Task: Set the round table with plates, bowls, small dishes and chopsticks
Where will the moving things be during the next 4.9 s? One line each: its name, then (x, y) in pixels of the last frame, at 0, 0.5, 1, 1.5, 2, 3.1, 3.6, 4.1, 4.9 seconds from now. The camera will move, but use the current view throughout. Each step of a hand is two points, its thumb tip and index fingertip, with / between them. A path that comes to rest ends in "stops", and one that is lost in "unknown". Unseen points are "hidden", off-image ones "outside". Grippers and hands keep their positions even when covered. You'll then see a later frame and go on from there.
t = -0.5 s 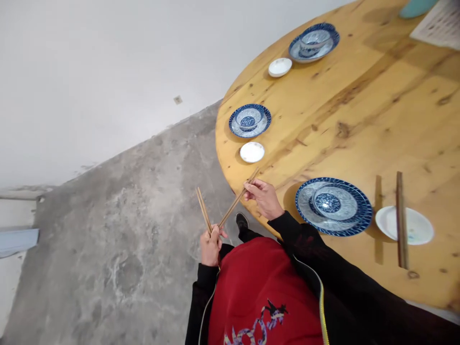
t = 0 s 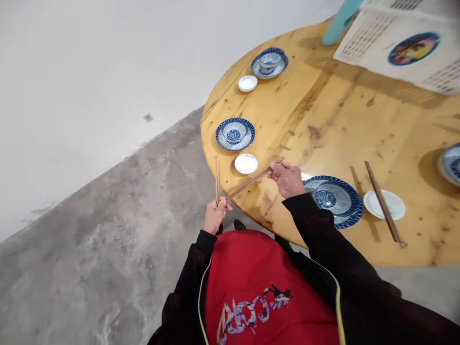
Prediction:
pair of wooden chopsticks: (253, 179) (247, 163) (250, 159) (252, 159) (248, 162) stops
pair of wooden chopsticks: (218, 186) (219, 163) (223, 162) (223, 164) (208, 164) (162, 135) (186, 102) (218, 87) (250, 75)
left hand: (227, 197)/(228, 205) (224, 176)/(224, 181) (228, 171)/(228, 178) (226, 172)/(228, 181) (212, 169)/(214, 178) (162, 140)/(168, 157) (169, 108)/(173, 120) (199, 86)/(201, 94) (233, 74)/(233, 76)
right hand: (267, 163)/(274, 167) (265, 150)/(270, 151) (261, 147)/(266, 149) (262, 144)/(265, 147) (279, 141)/(277, 147) (159, 119)/(165, 129) (191, 87)/(193, 99) (226, 75)/(227, 88) (262, 73)/(261, 76)

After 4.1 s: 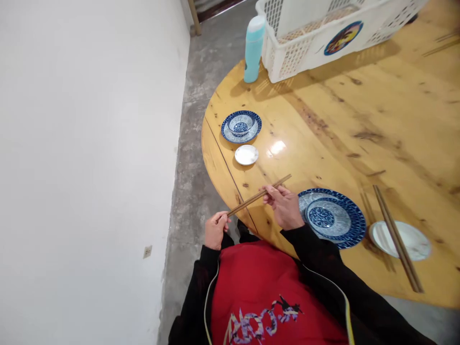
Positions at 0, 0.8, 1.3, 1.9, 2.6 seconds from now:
pair of wooden chopsticks: (254, 197) (249, 153) stops
left hand: (228, 215)/(230, 215) (227, 165)/(229, 165) (229, 166)/(229, 168) (232, 166)/(232, 167) (231, 163)/(231, 167)
right hand: (265, 186)/(264, 189) (258, 142)/(263, 145) (253, 139)/(260, 146) stops

